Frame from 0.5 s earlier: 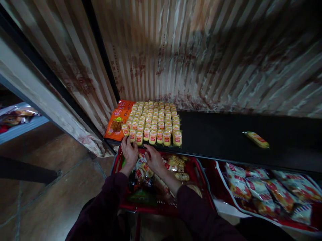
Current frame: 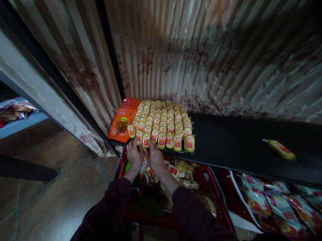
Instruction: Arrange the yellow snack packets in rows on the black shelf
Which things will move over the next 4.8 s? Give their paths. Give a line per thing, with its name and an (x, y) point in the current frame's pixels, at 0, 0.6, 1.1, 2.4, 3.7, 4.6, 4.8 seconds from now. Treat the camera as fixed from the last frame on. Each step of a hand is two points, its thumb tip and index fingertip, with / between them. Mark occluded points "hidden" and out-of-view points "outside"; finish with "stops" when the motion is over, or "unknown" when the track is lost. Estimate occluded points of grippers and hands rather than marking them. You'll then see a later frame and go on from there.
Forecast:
left hand: (139, 145)/(137, 137) (137, 143)/(137, 135) (138, 141)/(139, 136) (139, 142)/(142, 136) (132, 137)/(131, 128) (135, 135)/(133, 127) (136, 135)/(133, 127)
right hand: (146, 149)/(147, 140) (146, 146)/(150, 133) (147, 145)/(146, 134) (146, 147)/(143, 137) stops

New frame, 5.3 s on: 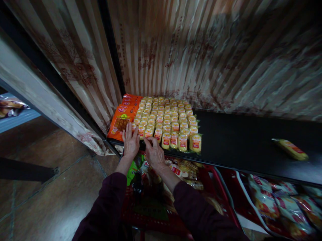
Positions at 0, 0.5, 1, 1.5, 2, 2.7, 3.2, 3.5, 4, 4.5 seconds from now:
left hand: (138, 136)/(138, 128) (139, 136)/(137, 126) (140, 137)/(137, 127) (140, 138)/(138, 128) (141, 138)/(138, 129) (140, 140)/(138, 129) (137, 143)/(135, 132) (139, 145)/(137, 134) (140, 144)/(139, 134) (140, 144)/(141, 136)
right hand: (149, 149)/(144, 138) (148, 148)/(144, 138) (149, 150)/(144, 140) (149, 151)/(143, 143) (149, 153)/(142, 146) (149, 154)/(143, 148) (150, 156)/(143, 150) (150, 158)/(142, 152) (150, 158)/(142, 154) (150, 154)/(143, 147)

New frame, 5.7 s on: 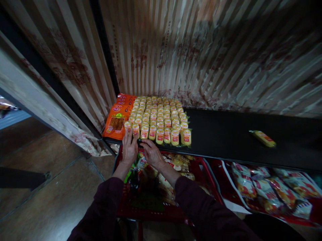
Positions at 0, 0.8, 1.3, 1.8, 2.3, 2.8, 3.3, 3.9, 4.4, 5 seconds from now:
left hand: (135, 142)/(138, 134) (137, 143)/(140, 136) (137, 144)/(141, 136) (136, 143)/(141, 137) (135, 143)/(140, 137) (146, 148)/(153, 143) (167, 170)/(176, 168) (171, 152)/(172, 140) (169, 144)/(171, 132) (169, 141)/(171, 130)
right hand: (146, 149)/(138, 145) (146, 150)/(139, 148) (146, 151)/(140, 149) (147, 153)/(140, 151) (148, 158)/(140, 155) (160, 167)/(153, 166) (182, 189)/(174, 185) (190, 152)/(198, 139) (179, 140)/(186, 126) (178, 135)/(185, 123)

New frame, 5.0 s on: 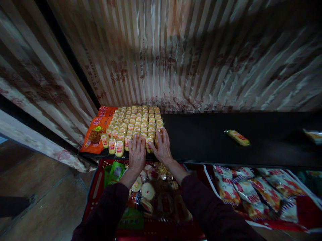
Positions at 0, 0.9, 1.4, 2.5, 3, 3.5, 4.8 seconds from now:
yellow snack packet with red label: hidden hidden hidden hidden hidden (133, 179) (147, 177)
left hand: (143, 148)/(145, 138) (145, 152)/(146, 140) (146, 167)/(151, 156) (133, 184)/(132, 178) (134, 184)/(134, 179) (132, 181)/(131, 174) (148, 187)/(145, 181)
right hand: (151, 142)/(157, 129) (151, 141)/(156, 129) (160, 149)/(163, 136) (139, 187)/(134, 176) (137, 188)/(132, 176) (141, 185)/(134, 174) (151, 182)/(152, 168)

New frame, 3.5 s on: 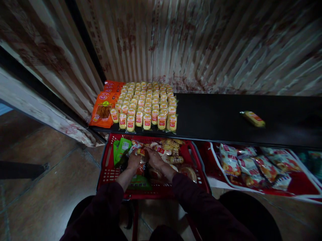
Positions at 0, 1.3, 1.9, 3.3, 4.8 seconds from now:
yellow snack packet with red label: (142, 153) (158, 152) (155, 151) stops
left hand: (141, 154)/(139, 149) (160, 159)/(156, 155) (157, 158)/(155, 153) (156, 154)/(155, 149) (156, 155)/(154, 149)
right hand: (150, 159)/(142, 149) (161, 155)/(162, 144) (159, 157)/(158, 144) (159, 159)/(155, 148) (160, 158)/(156, 149)

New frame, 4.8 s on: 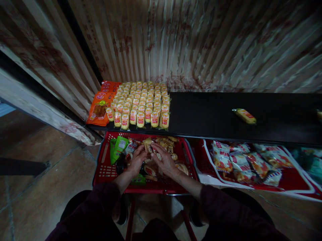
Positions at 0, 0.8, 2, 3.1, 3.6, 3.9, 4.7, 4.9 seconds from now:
yellow snack packet with red label: (148, 145) (150, 144) (141, 128) (106, 115) (109, 114) stops
left hand: (148, 151)/(148, 146) (149, 157)/(151, 144) (137, 141)/(140, 129) (108, 129)/(106, 120) (111, 128)/(111, 120) (110, 125)/(110, 119) (111, 123)/(108, 116) (112, 122)/(107, 114)
right hand: (152, 154)/(149, 146) (152, 151)/(151, 143) (141, 136)/(144, 129) (108, 127)/(106, 120) (110, 129)/(108, 120) (114, 129)/(109, 121) (119, 128)/(116, 120) (120, 129)/(116, 120)

